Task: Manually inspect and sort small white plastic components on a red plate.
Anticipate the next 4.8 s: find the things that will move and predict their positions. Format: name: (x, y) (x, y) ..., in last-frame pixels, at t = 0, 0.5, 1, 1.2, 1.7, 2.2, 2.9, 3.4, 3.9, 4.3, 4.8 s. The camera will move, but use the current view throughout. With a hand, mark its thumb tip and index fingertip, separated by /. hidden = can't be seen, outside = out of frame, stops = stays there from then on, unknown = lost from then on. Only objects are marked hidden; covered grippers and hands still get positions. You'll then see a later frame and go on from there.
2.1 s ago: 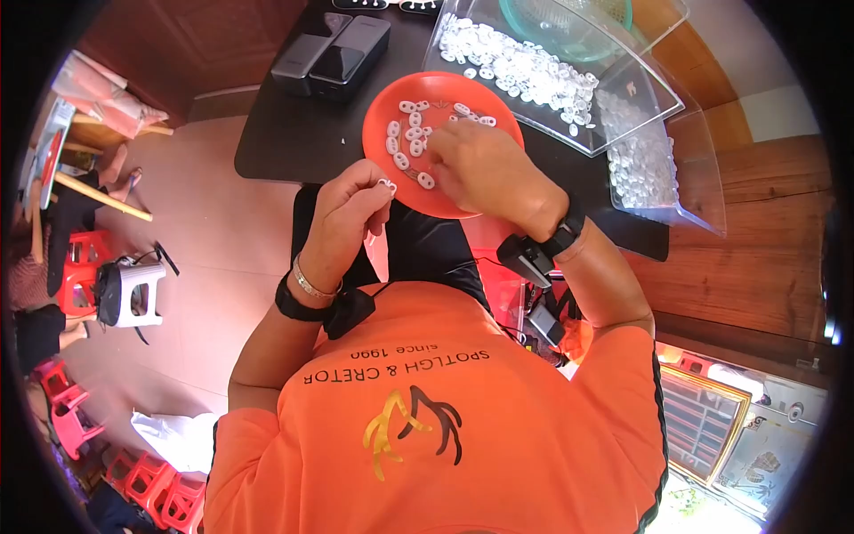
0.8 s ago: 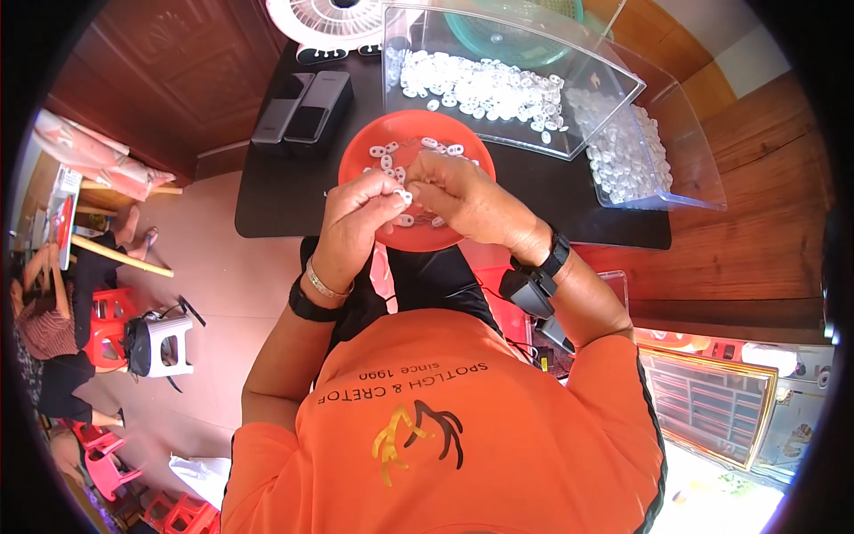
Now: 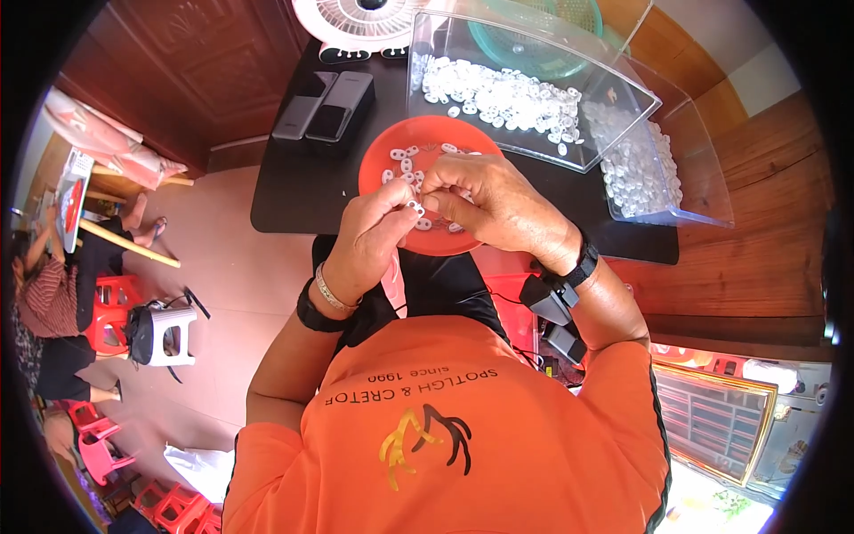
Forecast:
small white plastic two-hole insert: (416, 207) (418, 217) (415, 216) (414, 218) (414, 220) (415, 222) (390, 232) (388, 236) (408, 223) (405, 226) (395, 225)
white oval plastic two-hole shell: (398, 154) (398, 154) (398, 154) (398, 154) (398, 154) (398, 154) (398, 154) (410, 173) (425, 198) (412, 210) (410, 219)
tiny metal spring: (419, 199) (420, 207) (417, 208) (417, 210) (416, 212) (415, 215) (393, 225) (392, 229) (411, 215) hidden hidden
left hand: (413, 209)/(406, 220) (414, 219)/(404, 228) (412, 219)/(407, 232) (412, 221)/(406, 233) (411, 223)/(403, 236) (411, 226)/(400, 235) (387, 237)/(384, 248) (385, 240)/(386, 251) (403, 226)/(414, 233) (399, 227)/(409, 237) (387, 225)/(399, 233)
right hand: (435, 204)/(435, 198) (431, 210)/(435, 205) (427, 208)/(434, 213) (430, 207)/(435, 208) (426, 212)/(432, 211) (425, 213)/(431, 213) (436, 154)/(436, 152) (404, 150)/(412, 139) (436, 209)/(417, 186) (423, 206)/(416, 202) (429, 222)/(421, 217)

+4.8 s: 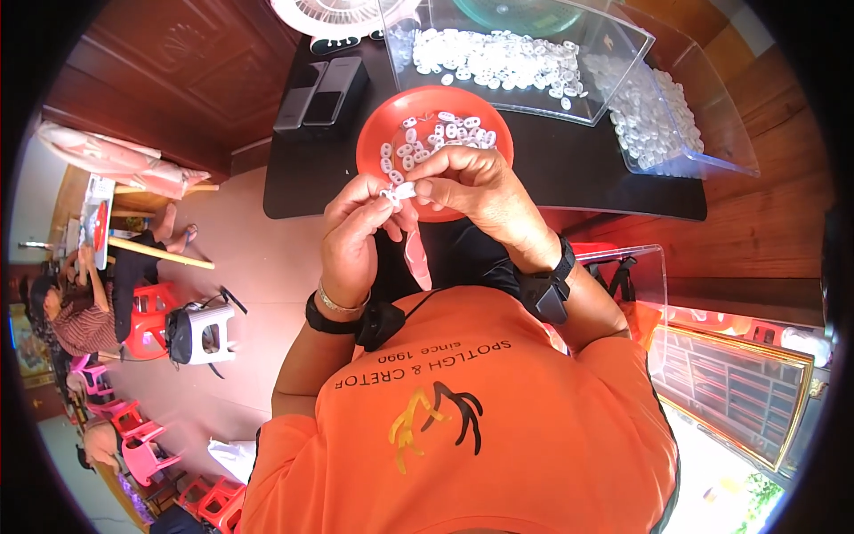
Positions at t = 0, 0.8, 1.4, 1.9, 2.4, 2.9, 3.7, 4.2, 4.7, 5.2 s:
small white plastic two-hole insert: (390, 196) (402, 200) (405, 201) (410, 200) (406, 205) (410, 212) (405, 226) (407, 224) hidden hidden
white oval plastic two-hole shell: (406, 190) (415, 175) (411, 182) (405, 191) (404, 198) (409, 206) (405, 222) (407, 221) hidden hidden
left hand: (380, 197)/(395, 204) (397, 202)/(403, 214) (400, 204)/(403, 218) (403, 202)/(404, 220) (402, 201)/(416, 213) (389, 201)/(403, 223) (386, 220)/(392, 244) (385, 218)/(397, 240) (381, 222)/(401, 237) (392, 217)/(407, 234)
right hand: (422, 189)/(413, 185) (424, 174)/(415, 171) (420, 181)/(413, 175) (417, 191)/(412, 190) (411, 222)/(403, 195) (402, 232)/(402, 201) (396, 249)/(392, 213) (400, 241)/(396, 213) (635, 74)/(644, 50) (490, 126)/(486, 120)

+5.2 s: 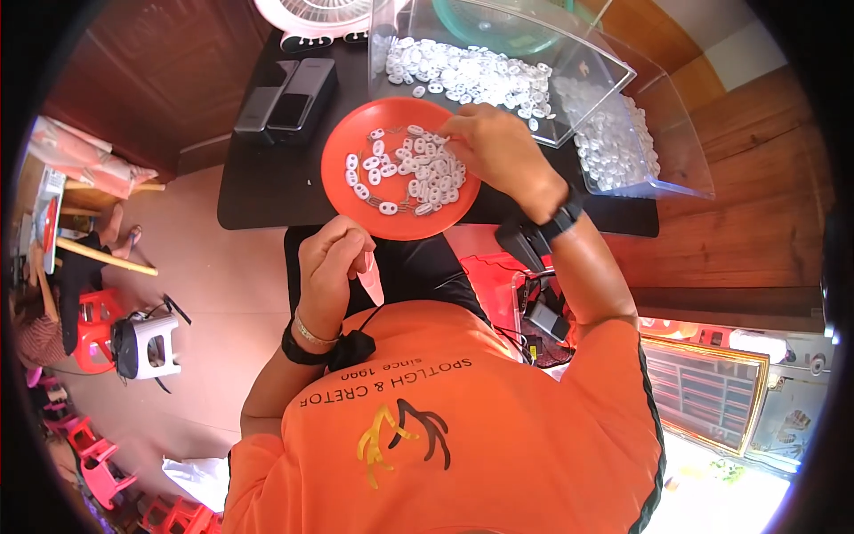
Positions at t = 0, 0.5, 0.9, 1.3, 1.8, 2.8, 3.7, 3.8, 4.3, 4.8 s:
small white plastic two-hole insert: hidden hidden hidden (378, 189) (374, 208) (366, 225) (355, 228) (354, 229) (360, 238) (356, 248)
left hand: (352, 234)/(366, 251) (361, 233)/(371, 250) (364, 233)/(373, 249) (356, 202)/(376, 216) (359, 200)/(366, 227) (368, 233)/(361, 241) (350, 232)/(355, 240) (351, 233)/(354, 242) (356, 240)/(357, 253) (354, 251)/(356, 263)
right hand: (455, 143)/(451, 136) (418, 141)/(421, 137) (421, 138)/(419, 140) (387, 181)/(378, 176) (386, 204)/(381, 202) (379, 227)/(387, 221) (400, 130)/(410, 127) (402, 128)/(410, 124) (411, 128)/(412, 127) (410, 133)/(421, 127)

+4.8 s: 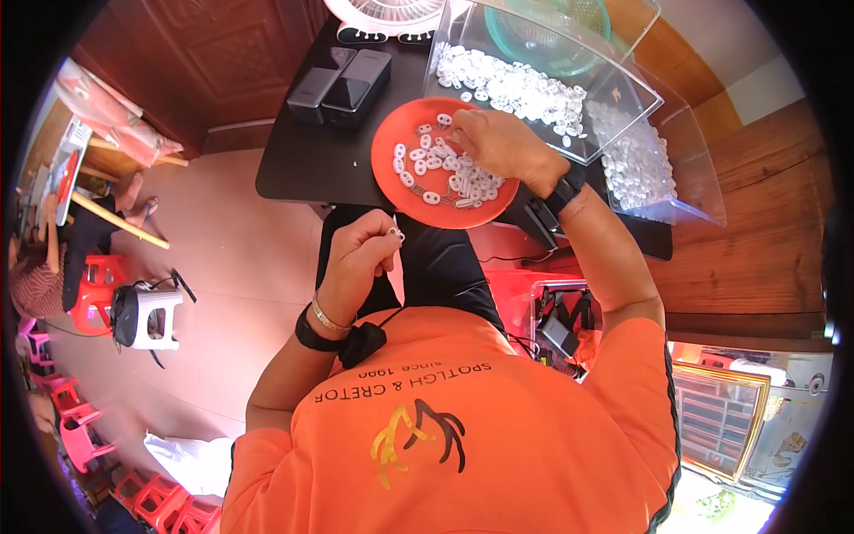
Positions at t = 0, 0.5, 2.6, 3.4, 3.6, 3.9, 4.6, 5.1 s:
small white plastic two-hole insert: (396, 234) (375, 263) (432, 180) (424, 186) (396, 168) (385, 179) (413, 192) (415, 193)
white oval plastic two-hole shell: (431, 198) (431, 198) (431, 198) (431, 198) (431, 198) (428, 193) (432, 192) (447, 171)
tiny metal spring: hidden hidden (439, 171) (426, 179) (411, 175) (391, 171) (407, 180) (420, 187)
left hand: (394, 236)/(394, 249) (370, 266)/(373, 278) (428, 180)/(427, 197) (423, 189)/(421, 204) (393, 168)/(397, 185) (381, 179)/(386, 193) (403, 189)/(415, 202) (411, 194)/(410, 210)
right hand: (454, 135)/(465, 132) (452, 140)/(466, 140) (452, 177)/(454, 172) (433, 183)/(441, 181) (445, 155)/(448, 156) (436, 195)/(436, 183) (443, 200)/(430, 184) (458, 171)/(442, 156)

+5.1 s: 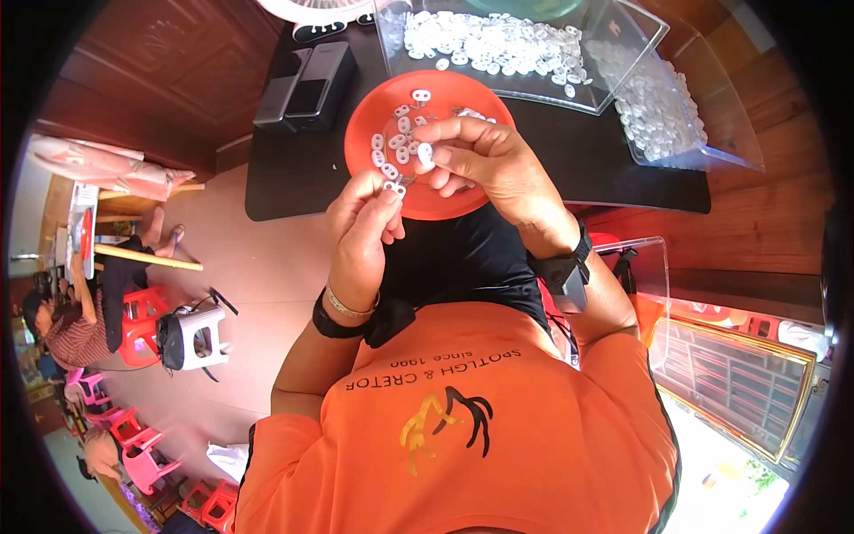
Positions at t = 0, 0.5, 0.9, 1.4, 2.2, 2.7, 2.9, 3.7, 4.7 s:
small white plastic two-hole insert: (394, 188) (416, 208) (406, 196) (404, 193) (405, 194) (413, 206) (414, 210) (413, 216) (720, 68)
white oval plastic two-hole shell: (426, 155) (420, 157) (410, 181) (412, 174) (408, 186) (410, 197) (413, 201) (412, 213) (725, 67)
tiny metal spring: (398, 180) (422, 197) (415, 192) (407, 185) hidden hidden hidden hidden hidden
left hand: (389, 191)/(393, 207) (406, 204)/(419, 214) (394, 196)/(411, 207) (395, 198)/(399, 216) (400, 199)/(407, 212) (398, 197)/(420, 199) (394, 199)/(418, 204) (390, 207)/(404, 232) (357, 208)/(380, 217)
right hand: (438, 152)/(419, 139) (428, 155)/(411, 147) (423, 179)/(421, 172) (429, 172)/(418, 161) (418, 205)/(411, 186) (418, 226)/(411, 194) (411, 225)/(404, 190) (405, 235)/(399, 205) (706, 70)/(716, 45)

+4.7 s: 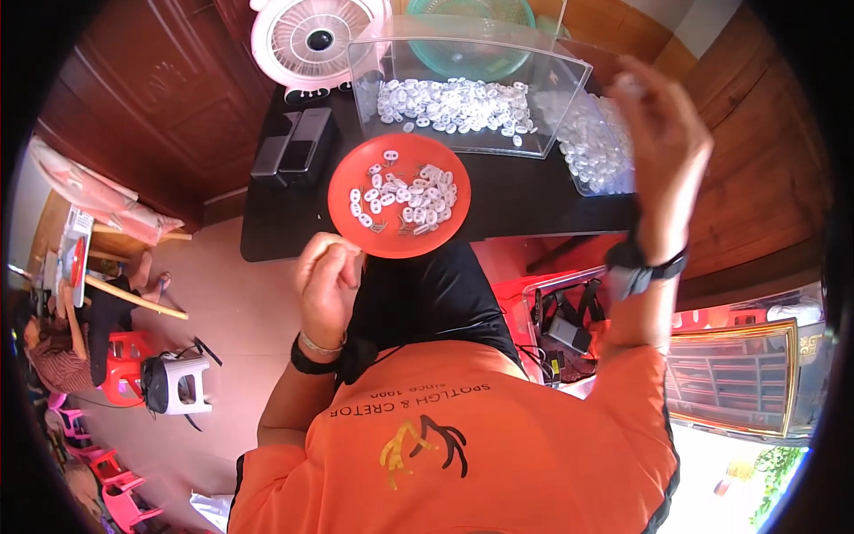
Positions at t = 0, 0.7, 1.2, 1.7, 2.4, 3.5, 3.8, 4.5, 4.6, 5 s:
small tangle of metal springs: hidden hidden hidden (380, 223) (389, 223) (375, 211) (382, 190) (393, 179) (390, 183) (383, 186)
left hand: (337, 245)/(356, 253) (369, 256)/(381, 267) (369, 263)/(379, 274) (389, 235)/(379, 223) (397, 232)/(385, 234) (370, 210)/(375, 231) (377, 191)/(379, 213) (368, 186)/(363, 190) (386, 194)/(379, 190) (379, 190)/(379, 200)
right hand: (615, 95)/(621, 69) (413, 161)/(410, 157) (416, 163)/(414, 157) (391, 215)/(384, 209) (396, 226)/(391, 213) (385, 214)/(378, 205) (392, 193)/(388, 191) (400, 177)/(407, 186) (395, 179)/(395, 190) (393, 189)/(393, 195)

